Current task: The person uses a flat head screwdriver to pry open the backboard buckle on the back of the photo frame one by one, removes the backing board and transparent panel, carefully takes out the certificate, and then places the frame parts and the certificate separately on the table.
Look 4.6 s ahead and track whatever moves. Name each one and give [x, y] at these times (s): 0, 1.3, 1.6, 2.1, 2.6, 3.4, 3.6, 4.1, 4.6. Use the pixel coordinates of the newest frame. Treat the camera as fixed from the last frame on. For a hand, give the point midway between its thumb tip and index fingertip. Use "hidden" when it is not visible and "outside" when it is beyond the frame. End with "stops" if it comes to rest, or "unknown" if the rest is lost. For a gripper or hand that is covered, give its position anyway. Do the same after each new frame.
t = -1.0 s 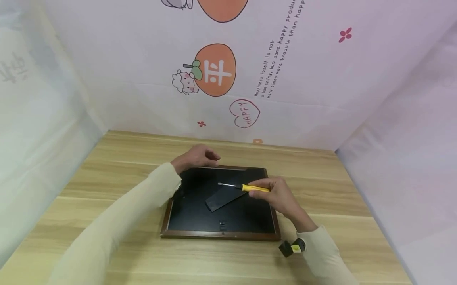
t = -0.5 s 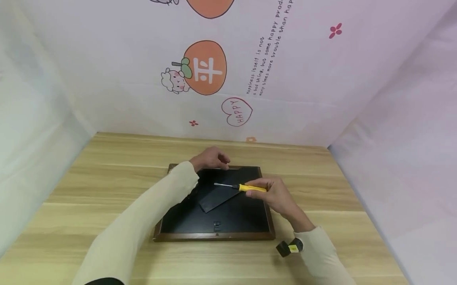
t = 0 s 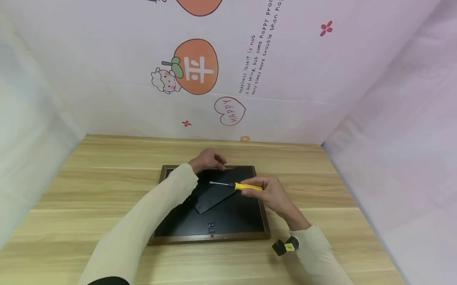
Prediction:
brown wooden photo frame with black backing: [208, 203] [208, 205] [205, 205] [201, 207] [199, 208] [200, 209] [201, 209] stops
yellow-handled flat head screwdriver: [238, 186] [236, 186] [233, 187] [230, 186] [227, 186] [226, 185] stops
left hand: [230, 166] [220, 165] [214, 163] [206, 164] [198, 166] [192, 171] [190, 171] [186, 175] [182, 177]
right hand: [245, 189] [243, 189] [240, 189] [238, 189] [235, 188] [234, 188] stops

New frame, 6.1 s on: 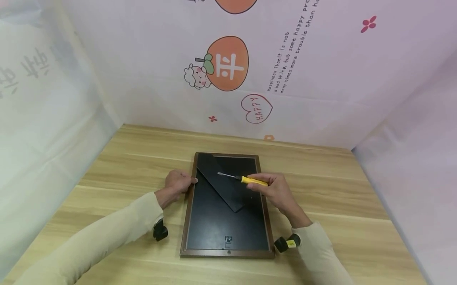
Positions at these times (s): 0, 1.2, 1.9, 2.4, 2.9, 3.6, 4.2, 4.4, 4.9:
left hand: [195, 182] [217, 181] [227, 184] [228, 185] [228, 187] [225, 188] [224, 191] stops

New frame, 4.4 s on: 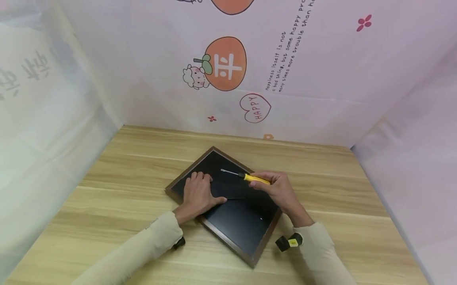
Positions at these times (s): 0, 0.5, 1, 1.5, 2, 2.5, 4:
yellow-handled flat head screwdriver: [247, 177] [246, 177] [247, 176] [247, 177] [248, 177] [244, 175] [223, 180]
left hand: [223, 191] [223, 190] [224, 191] [225, 190] [228, 190] [224, 190] [185, 170]
right hand: [255, 180] [254, 180] [255, 180] [255, 180] [255, 180] [252, 179] [230, 182]

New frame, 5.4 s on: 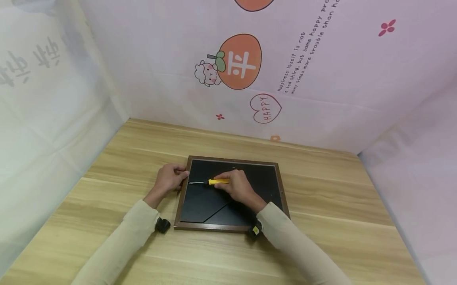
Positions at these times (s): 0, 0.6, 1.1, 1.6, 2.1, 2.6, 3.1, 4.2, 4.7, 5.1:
yellow-handled flat head screwdriver: [211, 182] [210, 182] [208, 179] [201, 176] [194, 171] [203, 174] [201, 173] [199, 171] [207, 178] [211, 183]
right hand: [219, 183] [216, 182] [214, 179] [203, 175] [192, 173] [206, 173] [203, 173] [199, 171] [213, 178] [219, 183]

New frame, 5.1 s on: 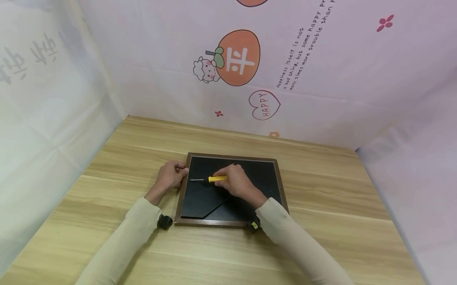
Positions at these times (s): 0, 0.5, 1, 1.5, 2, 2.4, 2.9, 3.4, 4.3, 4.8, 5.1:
yellow-handled flat head screwdriver: [211, 180] [224, 176] [261, 172] [292, 181] [306, 190] [313, 194] [324, 201] [334, 203] [345, 204] stops
right hand: [219, 180] [233, 178] [269, 175] [300, 185] [314, 194] [320, 198] [331, 206] [341, 209] [351, 211] stops

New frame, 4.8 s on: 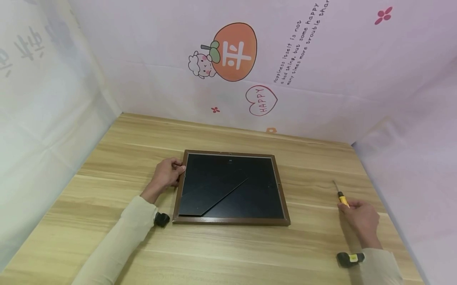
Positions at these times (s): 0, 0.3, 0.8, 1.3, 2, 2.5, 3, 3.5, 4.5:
right hand: [348, 205] [348, 205] [348, 206] [348, 205] [347, 205] [347, 205] [353, 199] [327, 180] [258, 174]

